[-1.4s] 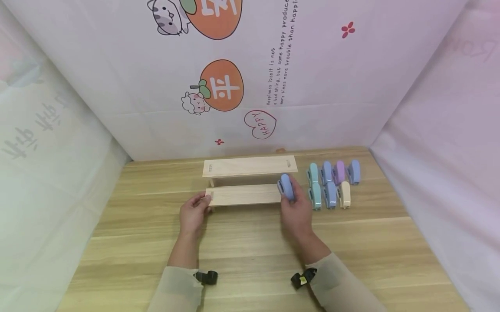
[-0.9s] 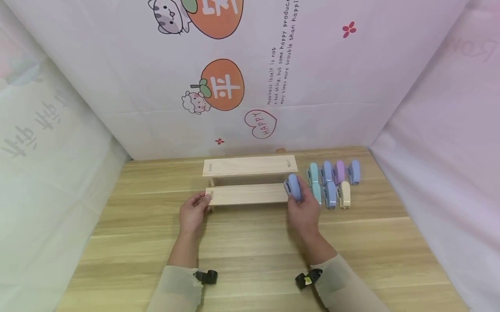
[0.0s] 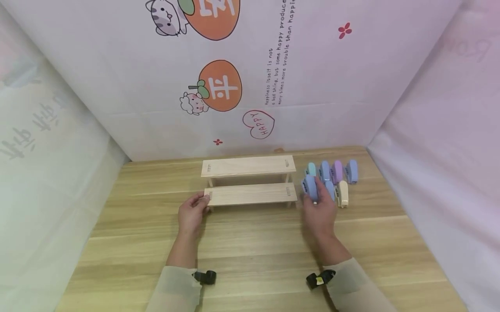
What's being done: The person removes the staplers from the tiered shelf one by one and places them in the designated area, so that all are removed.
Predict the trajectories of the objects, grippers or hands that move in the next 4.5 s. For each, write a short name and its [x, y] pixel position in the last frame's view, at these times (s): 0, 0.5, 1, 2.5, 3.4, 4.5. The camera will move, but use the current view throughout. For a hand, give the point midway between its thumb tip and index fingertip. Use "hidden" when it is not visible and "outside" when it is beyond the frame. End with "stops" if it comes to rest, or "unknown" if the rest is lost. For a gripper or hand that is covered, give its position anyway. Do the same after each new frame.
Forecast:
blue stapler: [310, 186] [321, 185] [329, 185] [357, 191] stops
right hand: [315, 186] [327, 185] [335, 185] [363, 190] [366, 191] [365, 194]

